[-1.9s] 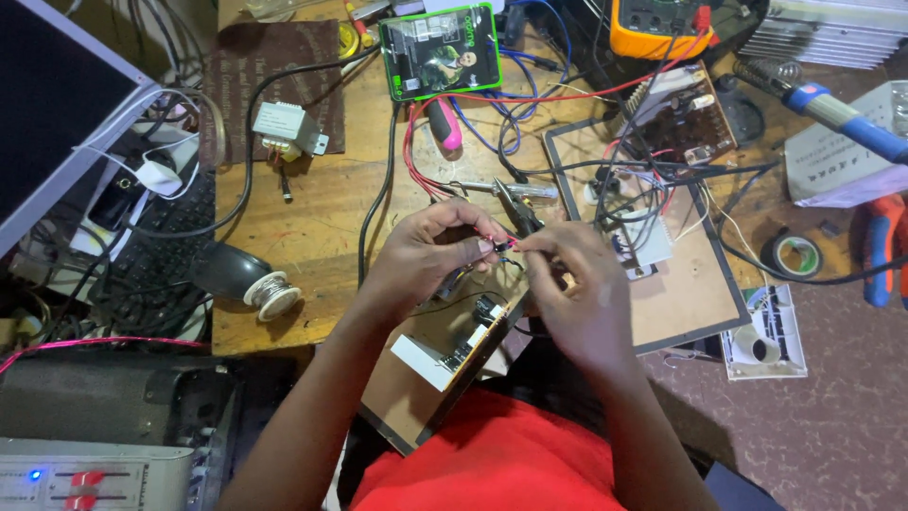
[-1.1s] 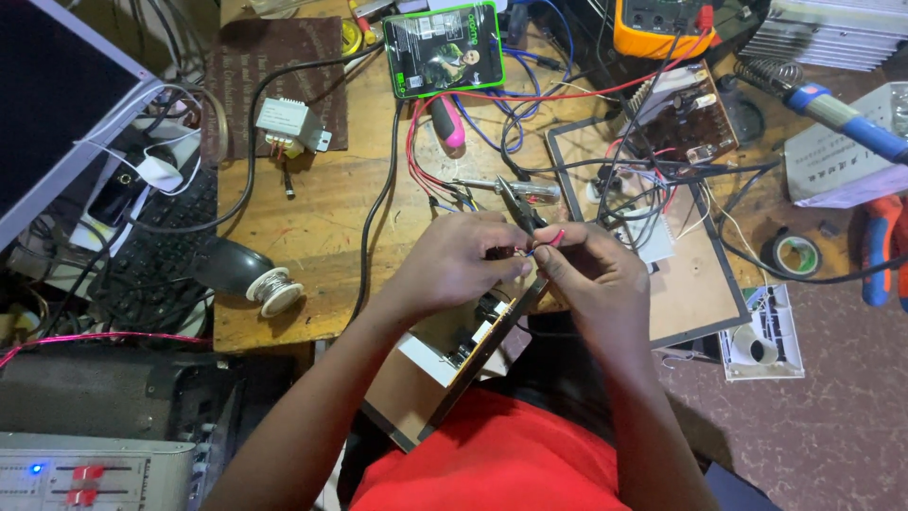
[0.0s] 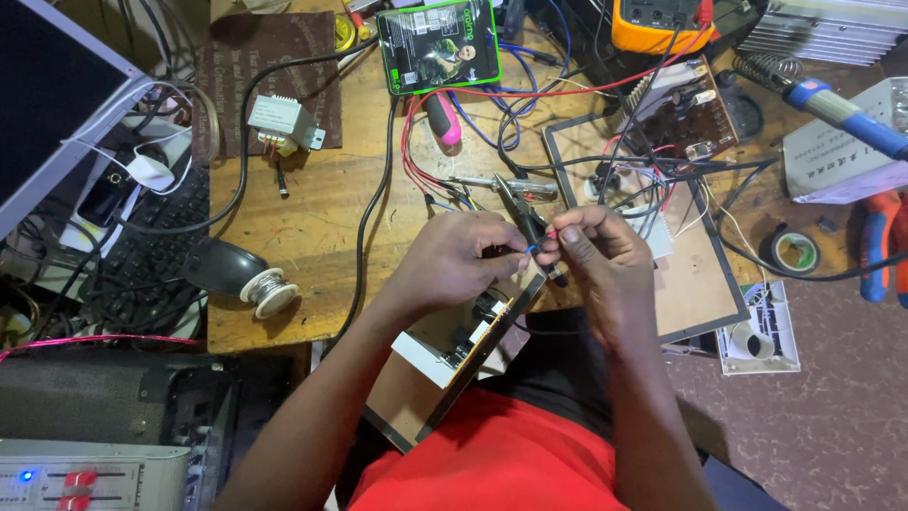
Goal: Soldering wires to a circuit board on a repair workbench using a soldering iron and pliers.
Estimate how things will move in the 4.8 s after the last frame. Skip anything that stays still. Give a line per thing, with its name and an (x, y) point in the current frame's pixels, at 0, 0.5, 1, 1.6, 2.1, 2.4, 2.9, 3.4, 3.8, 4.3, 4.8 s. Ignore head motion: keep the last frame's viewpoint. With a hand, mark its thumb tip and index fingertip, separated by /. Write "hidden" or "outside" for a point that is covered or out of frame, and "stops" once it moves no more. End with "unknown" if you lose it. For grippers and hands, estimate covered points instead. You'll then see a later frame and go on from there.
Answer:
needle-nose pliers with black handles: (525, 214) (525, 214) (525, 214) (525, 214) (525, 214) (525, 214) (525, 214) (525, 214) (525, 214) (520, 209) (591, 255)
short red wire: (550, 234) (545, 238) (537, 239) (526, 235) (524, 244) (525, 251) (516, 247) (523, 246) (531, 232) (535, 231) (535, 211)
thin wire with blue tip: (532, 250) (530, 253) (521, 253) (512, 249) (507, 255) (508, 256) (508, 255) (507, 255) (521, 241) (518, 241) (521, 232)
left hand: (526, 255)/(534, 248) (527, 260)/(528, 256) (494, 245)/(514, 232) (507, 242)/(515, 235) (511, 248)/(507, 236) (506, 251)/(505, 237) (504, 250)/(503, 237) (506, 248)/(504, 237) (523, 250)/(518, 235) (514, 249)/(523, 245) (518, 246)/(520, 245)
right hand: (563, 229)/(557, 226) (555, 230)/(549, 224) (550, 232)/(543, 223) (528, 231)/(534, 224) (529, 242)/(532, 237) (518, 249)/(527, 241) (522, 248)/(522, 259) (519, 248)/(523, 226) (534, 227)/(532, 223) (525, 232)/(534, 200) (569, 264)/(551, 243)

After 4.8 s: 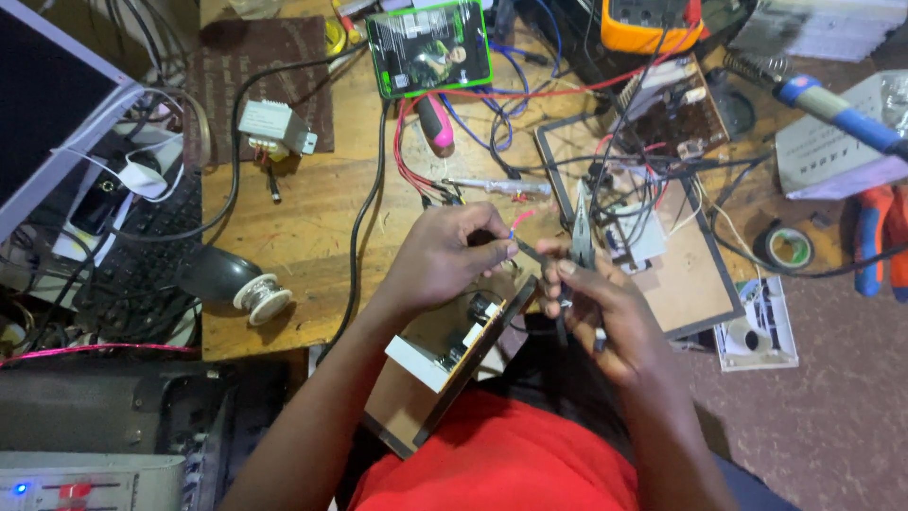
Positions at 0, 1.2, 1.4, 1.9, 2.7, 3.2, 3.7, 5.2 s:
needle-nose pliers with black handles: (580, 257) (564, 206) (550, 215) (561, 228) (625, 363) (573, 331) (559, 320) (518, 220)
short red wire: (524, 214) (521, 227) (520, 232) (528, 248) (528, 243) (536, 241) (540, 242) (510, 248)
thin wire with blue tip: (511, 236) (512, 239) (508, 243) (517, 254) (508, 256) (513, 261) (517, 257) (498, 264)
left hand: (508, 249)/(510, 249) (508, 251)/(509, 247) (508, 252)/(508, 245) (510, 260)/(514, 251) (505, 264)/(517, 249) (505, 268)/(503, 263) (505, 267)/(509, 261) (506, 258)/(511, 250)
right hand: (559, 266)/(541, 245) (523, 226)/(528, 208) (516, 231)/(522, 221) (534, 240)/(534, 256) (593, 387)/(581, 334) (554, 342)/(548, 344) (546, 333)/(549, 329) (512, 244)/(523, 227)

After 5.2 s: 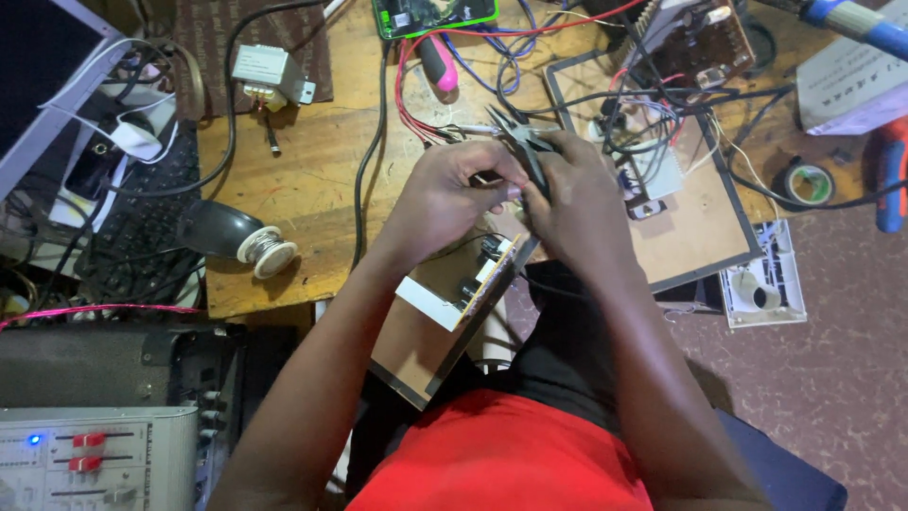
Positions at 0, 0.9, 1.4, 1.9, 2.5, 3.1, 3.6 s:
blue and grey soldering iron: (854, 20) (854, 20) (882, 80) (616, 257) (616, 256) (626, 255) (619, 259)
thin wire with blue tip: (512, 194) (524, 193) (520, 184) (522, 182) stops
left hand: (520, 188)/(526, 178) (523, 208)/(526, 196) (518, 188)/(521, 184) stops
right hand: (524, 181)/(536, 163) (830, 108)/(837, 83) outside (665, 292)/(640, 254) (659, 290)/(639, 256) (670, 287)/(649, 253) (665, 291)/(641, 256)

